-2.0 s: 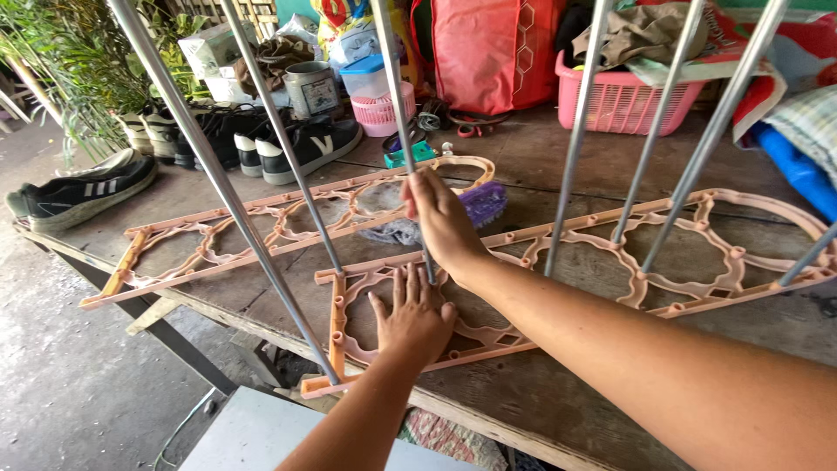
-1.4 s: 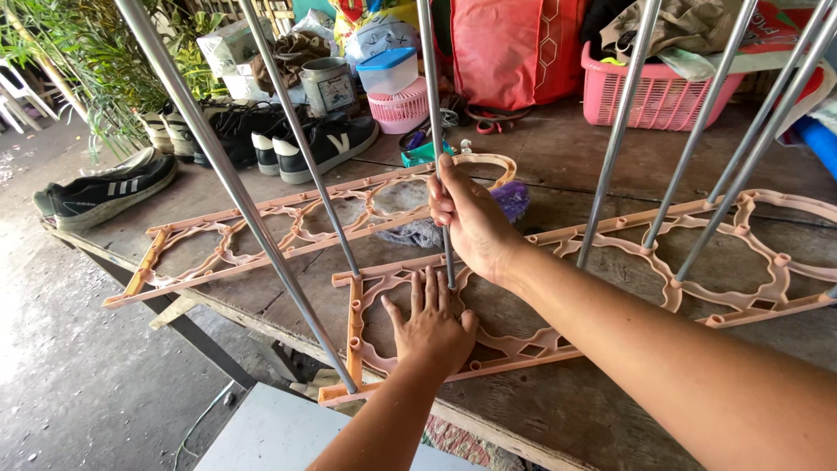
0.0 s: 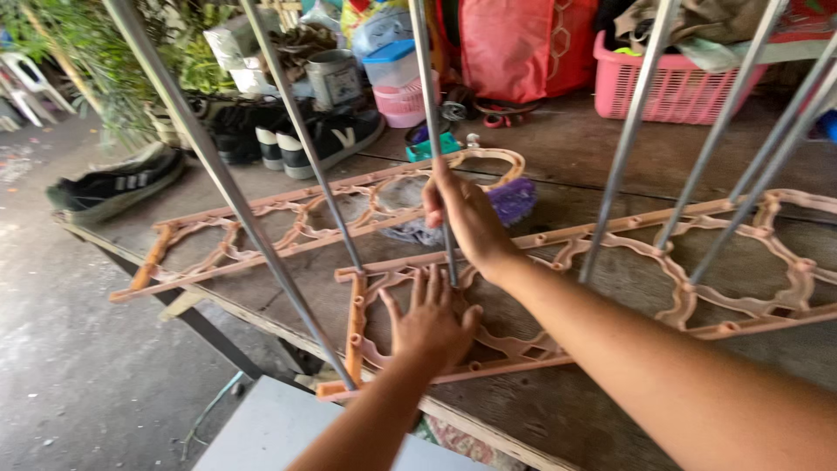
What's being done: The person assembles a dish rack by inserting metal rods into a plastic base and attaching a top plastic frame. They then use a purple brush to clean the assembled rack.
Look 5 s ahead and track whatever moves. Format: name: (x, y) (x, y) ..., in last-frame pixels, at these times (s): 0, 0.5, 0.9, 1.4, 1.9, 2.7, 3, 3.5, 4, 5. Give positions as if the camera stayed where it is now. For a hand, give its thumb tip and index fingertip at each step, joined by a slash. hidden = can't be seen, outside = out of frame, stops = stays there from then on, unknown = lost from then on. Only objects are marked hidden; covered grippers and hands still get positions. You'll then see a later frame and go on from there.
silver metal rod: (434, 137) (456, 147) (416, 105) (500, 110) (573, 117) (566, 118) (563, 122) (567, 98) (563, 83) (578, 69)
left hand: (475, 306)/(450, 271) (465, 176)/(474, 185) (441, 120)/(446, 129) (514, 121)/(513, 155) (578, 153)/(563, 162) (578, 155)/(568, 162) (572, 159)/(564, 166) (571, 160)/(563, 169) (562, 173)/(559, 174) (382, 242)/(378, 206)
right hand: (448, 170)/(441, 217) (463, 289)/(466, 279) (463, 290)/(465, 281) (490, 291)/(505, 293) (630, 248)/(618, 258) (552, 221)/(552, 232) (551, 217)/(546, 227) (550, 224)/(548, 233) (621, 131)/(605, 133) (629, 229)/(613, 232)

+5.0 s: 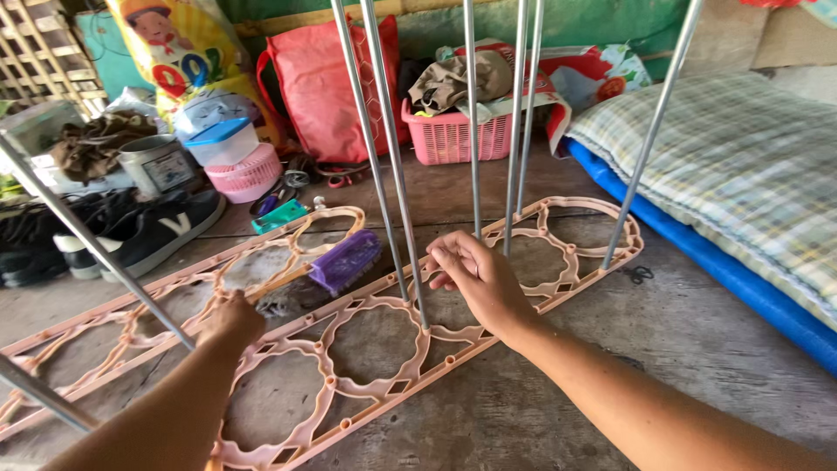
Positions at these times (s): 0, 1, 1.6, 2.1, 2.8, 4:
peach plastic rack frame (top): (183, 304) (231, 157) (308, 32) outside outside outside
silver metal rod: (651, 137) (651, 137) (651, 137) (651, 137) (651, 137) (672, 106)
left hand: (251, 316)/(240, 282) (219, 84)/(212, 87) (272, 71)/(263, 21) (168, 4)/(195, 18) outside outside
right hand: (437, 254)/(430, 258) (461, 149)/(489, 99) (592, 9)/(582, 45) outside/(713, 12) outside outside

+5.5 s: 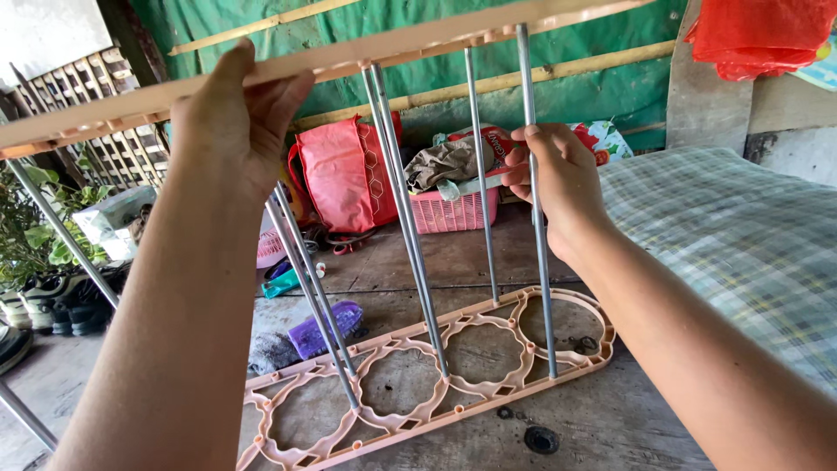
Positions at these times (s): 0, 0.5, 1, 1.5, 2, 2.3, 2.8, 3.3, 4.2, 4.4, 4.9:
peach plastic rack frame (top): (301, 68) (296, 57) (315, 57) (328, 48) (325, 48) (331, 46) (336, 57) (332, 63) (329, 61) stops
silver metal rod: (538, 209) (535, 217) (542, 218) (543, 211) (554, 220) (561, 221) (553, 214) (551, 211) (550, 203) stops
left hand: (241, 45)/(259, 57) (229, 30)/(245, 47) (252, 38)/(263, 55) (258, 27)/(269, 43) (250, 10)/(258, 28) (263, 15)/(268, 34) (270, 40)/(279, 56) (263, 47)/(272, 63) (259, 42)/(268, 56) (260, 46)/(270, 59) (261, 50)/(272, 63)
right hand: (532, 128)/(519, 138) (527, 40)/(520, 23) (527, 36)/(525, 8) (537, 44)/(535, 28) (552, 30)/(541, 21) (553, 18)/(542, 6) (549, 33)/(533, 24) (541, 37)/(531, 28) (544, 23)/(529, 24) (542, 19)/(528, 20) (539, 19)/(524, 20)

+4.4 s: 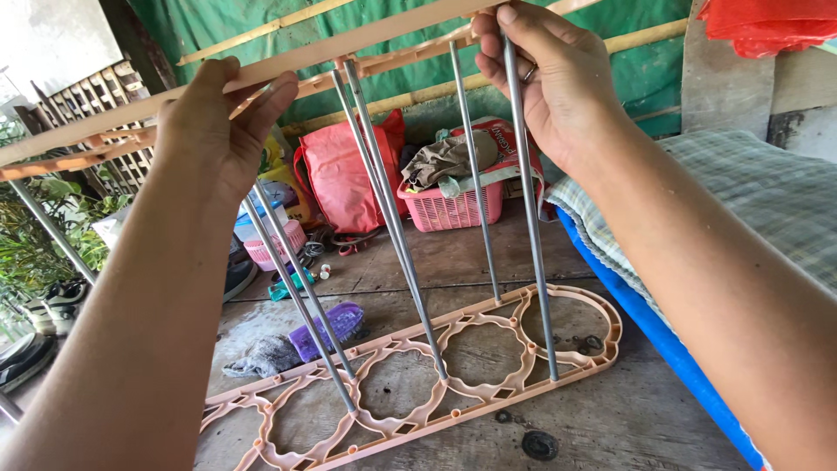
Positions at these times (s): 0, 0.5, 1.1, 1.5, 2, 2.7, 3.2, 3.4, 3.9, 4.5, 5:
peach plastic rack frame (top): (301, 68) (296, 72) (298, 71) (300, 72) (300, 78) (334, 67) (326, 79) (324, 81) (323, 84) (327, 84) (265, 100)
silver metal rod: (531, 203) (527, 206) (536, 205) (537, 204) (539, 220) (552, 215) (550, 209) (545, 213) (540, 208) (545, 218) (535, 210)
left hand: (227, 56)/(240, 68) (228, 61)/(243, 72) (232, 64)/(248, 75) (221, 66)/(244, 94) (454, 15)/outside (469, 15)/outside (475, 49)/(489, 6) (463, 42)/(482, 7) (455, 47)/(473, 13) (458, 36)/(481, 10) (350, 284)/(308, 254)
right hand: (507, 12)/(493, 14) (505, 11)/(490, 14) (516, 14)/(495, 26) (519, 13)/(501, 22) (519, 11)/(501, 23) (531, 19)/(508, 24) (528, 23)/outside (520, 30)/(516, 7) (512, 46)/(510, 3) (511, 52)/(513, 5) (565, 165)/(507, 194)

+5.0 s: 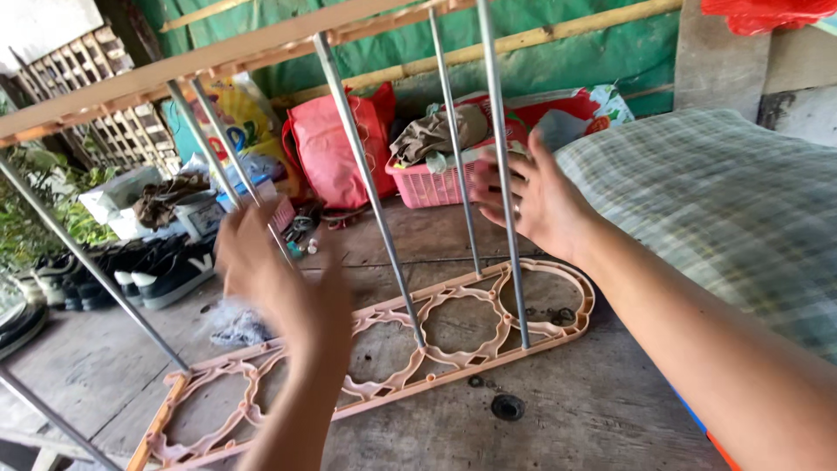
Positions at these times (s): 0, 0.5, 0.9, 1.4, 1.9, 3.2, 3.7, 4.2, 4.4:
peach plastic rack frame (top): (235, 55) (213, 67) (235, 51) (237, 51) (256, 47) (240, 54) (248, 47) (278, 32) (266, 35)
peach plastic rack frame (base): (373, 353) (364, 362) (347, 364) (343, 364) (345, 360) (376, 348) (364, 339) stops
silver metal rod: (255, 196) (255, 196) (245, 204) (238, 209) (241, 204) (283, 188) (241, 173) stops
silver metal rod: (505, 177) (520, 186) (508, 184) (507, 189) (494, 195) (452, 218) (419, 205) stops
silver metal rod: (456, 147) (456, 147) (459, 150) (458, 154) (462, 157) (494, 159) stops
left hand: (322, 240)/(280, 209) (345, 375)/(341, 362) (353, 337)/(340, 334) (411, 316)/(405, 310) (401, 311)/(397, 317) (313, 361)/(301, 366) (369, 94)/(394, 90) outside/(416, 9) outside
right hand: (532, 132)/(480, 160) (508, 217)/(520, 249) (496, 233)/(512, 261) (488, 244)/(503, 269) (481, 253)/(498, 278) (492, 206)/(484, 209) (467, 128)/(468, 136) (468, 96)/(468, 103) (472, 97)/(471, 103)

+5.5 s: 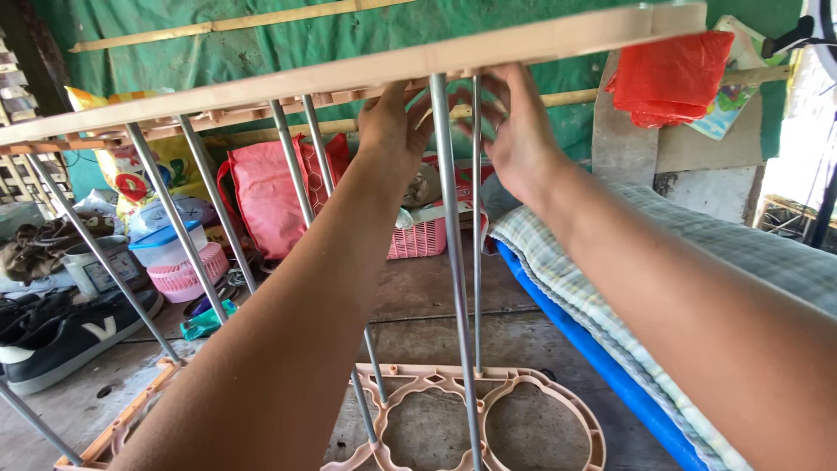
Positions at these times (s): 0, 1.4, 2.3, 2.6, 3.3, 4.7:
peach plastic rack frame (top): (340, 85) (302, 82) (292, 101) (270, 91) (194, 97) (230, 85)
silver metal rod: (477, 222) (483, 217) (488, 225) (484, 222) (441, 283) (441, 283)
left hand: (403, 67)/(414, 76) (424, 83)/(419, 90) (470, 102)/(429, 47) (448, 144)/(390, 89) (314, 110)/(317, 111) (328, 91)/(325, 96)
right hand: (493, 73)/(480, 74) (480, 86)/(493, 61) (479, 88)/(488, 60) (477, 88)/(493, 59) (392, 133)/(382, 130) (336, 122)/(335, 117)

